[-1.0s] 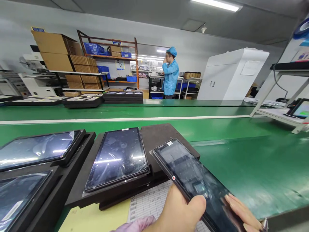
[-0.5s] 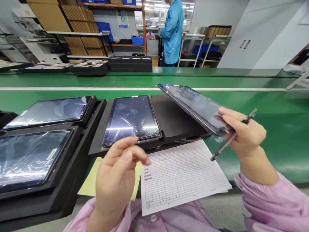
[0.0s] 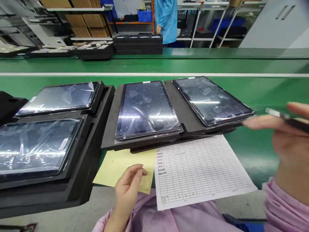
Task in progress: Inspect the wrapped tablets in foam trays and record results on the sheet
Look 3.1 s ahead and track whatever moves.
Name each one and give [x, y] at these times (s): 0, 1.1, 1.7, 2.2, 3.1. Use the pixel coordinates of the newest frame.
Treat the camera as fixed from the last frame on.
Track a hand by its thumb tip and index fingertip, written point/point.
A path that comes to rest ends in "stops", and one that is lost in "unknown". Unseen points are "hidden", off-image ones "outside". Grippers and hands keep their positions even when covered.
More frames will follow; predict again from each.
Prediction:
clear pen with black grip: hidden [229, 157] [229, 159] [228, 155] [223, 154]
left hand: [141, 172]/[142, 170] [153, 187]/[160, 185] [163, 186]/[162, 176] [164, 183]/[162, 175] [163, 181]/[162, 173]

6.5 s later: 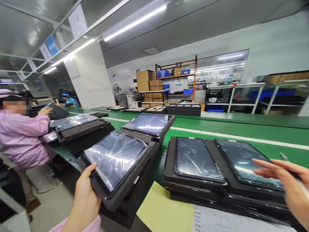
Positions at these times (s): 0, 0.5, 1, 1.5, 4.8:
black foam tray: hidden [203, 153] [219, 159] [226, 158] [226, 158]
film-wrapped black tablet: hidden [237, 146] [250, 153] [257, 155] outside
black tablet with loose film wrap: hidden [178, 154] [197, 148] [206, 148] [206, 148]

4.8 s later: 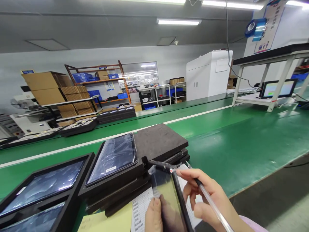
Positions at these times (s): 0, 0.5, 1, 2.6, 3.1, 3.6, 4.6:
clear pen with black grip: [212, 205] [223, 209] [221, 204] [174, 128] [173, 131] [176, 145] [186, 187]
film-wrapped black tablet: [171, 200] [190, 190] [187, 183] [167, 137] [164, 138] stops
right hand: [189, 210]/[177, 175] [203, 212]/[193, 187] [201, 202]/[189, 183] [170, 126]/[178, 131] [172, 127]/[181, 133] unknown

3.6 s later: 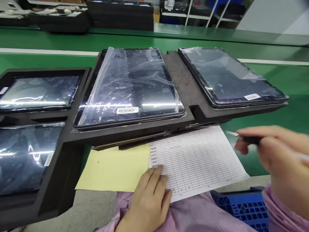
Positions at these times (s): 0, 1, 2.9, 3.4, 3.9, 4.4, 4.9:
clear pen with black grip: [244, 97] [228, 157] [222, 156] [225, 162] [229, 169] stops
left hand: [166, 187]/[167, 179] [179, 177]/[178, 177] [133, 130]/[119, 96] [131, 129]/[122, 94] [140, 192]/[148, 186] [152, 178]/[154, 171] [151, 180]/[154, 171]

